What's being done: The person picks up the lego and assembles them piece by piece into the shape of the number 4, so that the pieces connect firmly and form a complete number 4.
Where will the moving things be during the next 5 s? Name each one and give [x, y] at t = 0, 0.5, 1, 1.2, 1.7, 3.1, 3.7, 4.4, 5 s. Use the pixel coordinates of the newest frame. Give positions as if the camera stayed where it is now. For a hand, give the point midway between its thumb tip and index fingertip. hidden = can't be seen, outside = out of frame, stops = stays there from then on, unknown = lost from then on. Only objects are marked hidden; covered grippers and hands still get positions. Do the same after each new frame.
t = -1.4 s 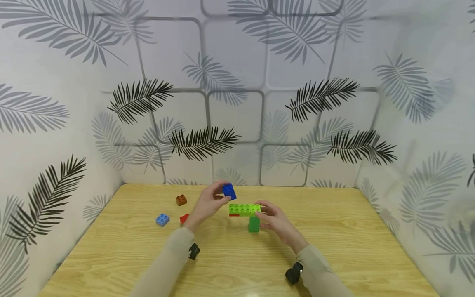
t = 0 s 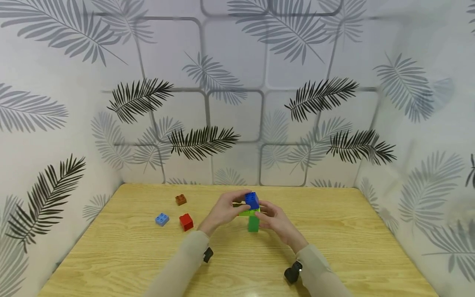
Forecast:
left hand: [252, 194] [254, 196] [256, 197] [256, 197] [256, 198] [232, 192] [213, 198] [192, 213] [193, 217]

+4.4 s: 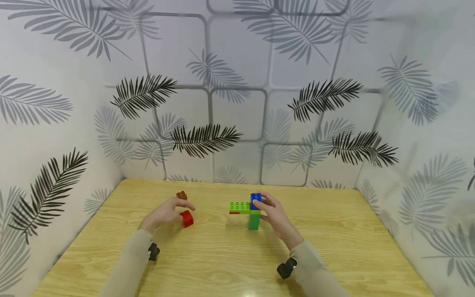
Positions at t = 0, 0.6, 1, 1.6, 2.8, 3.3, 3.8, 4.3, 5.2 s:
red lego brick: [187, 219] [187, 219] [191, 216] [196, 204] [218, 198] [227, 196] [232, 198] [234, 201] [235, 201]
left hand: [192, 210] [193, 214] [199, 210] [203, 198] [223, 190] [230, 191] [235, 193] [238, 195] [238, 199]

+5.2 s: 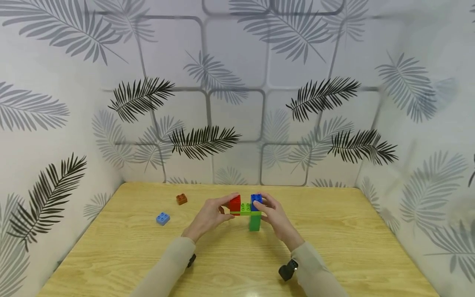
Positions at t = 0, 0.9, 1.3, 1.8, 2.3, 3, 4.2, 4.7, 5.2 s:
brown lego brick: [182, 199] [182, 199] [182, 199] [182, 198] [181, 197] [189, 207] [209, 190] [221, 186] [233, 185]
left hand: [238, 201] [232, 198] [222, 195] [205, 190] [194, 194] [197, 202] [215, 185] [226, 183] [235, 182]

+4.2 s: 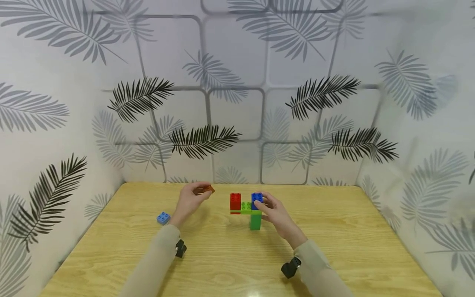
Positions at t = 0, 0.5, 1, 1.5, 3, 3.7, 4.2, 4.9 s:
brown lego brick: [209, 190] [221, 186] [233, 184] [245, 188] [257, 194] stops
left hand: [215, 185] [226, 182] [236, 181] [247, 185] [258, 191] [260, 191] [248, 192] [228, 192]

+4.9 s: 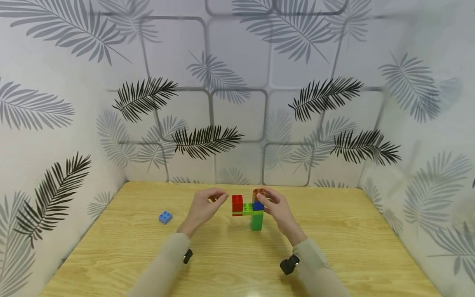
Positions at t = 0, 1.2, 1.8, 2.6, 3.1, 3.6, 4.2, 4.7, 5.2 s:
light blue lego brick: [165, 217] [165, 217] [165, 217] [167, 216] [168, 218] [178, 212] [192, 200] [211, 198] [227, 193]
left hand: [230, 192] [194, 195] [180, 203] [178, 212] [180, 213] [188, 206] [201, 194] [218, 193] [231, 189]

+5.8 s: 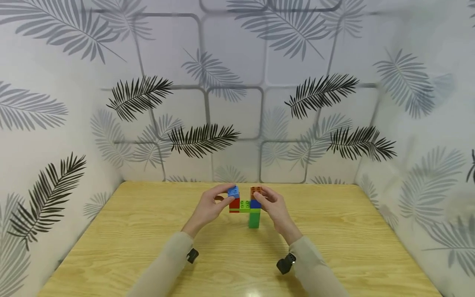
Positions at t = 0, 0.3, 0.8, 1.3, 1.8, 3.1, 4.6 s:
dark blue lego brick: [255, 205] [256, 204] [255, 204] [255, 204] [256, 204] [253, 194] [249, 199]
red lego brick: [235, 203] [235, 204] [235, 204] [235, 204] [236, 204] [233, 193] [231, 199]
right hand: [256, 186] [256, 186] [256, 186] [256, 185] [256, 186] [255, 190] [251, 197]

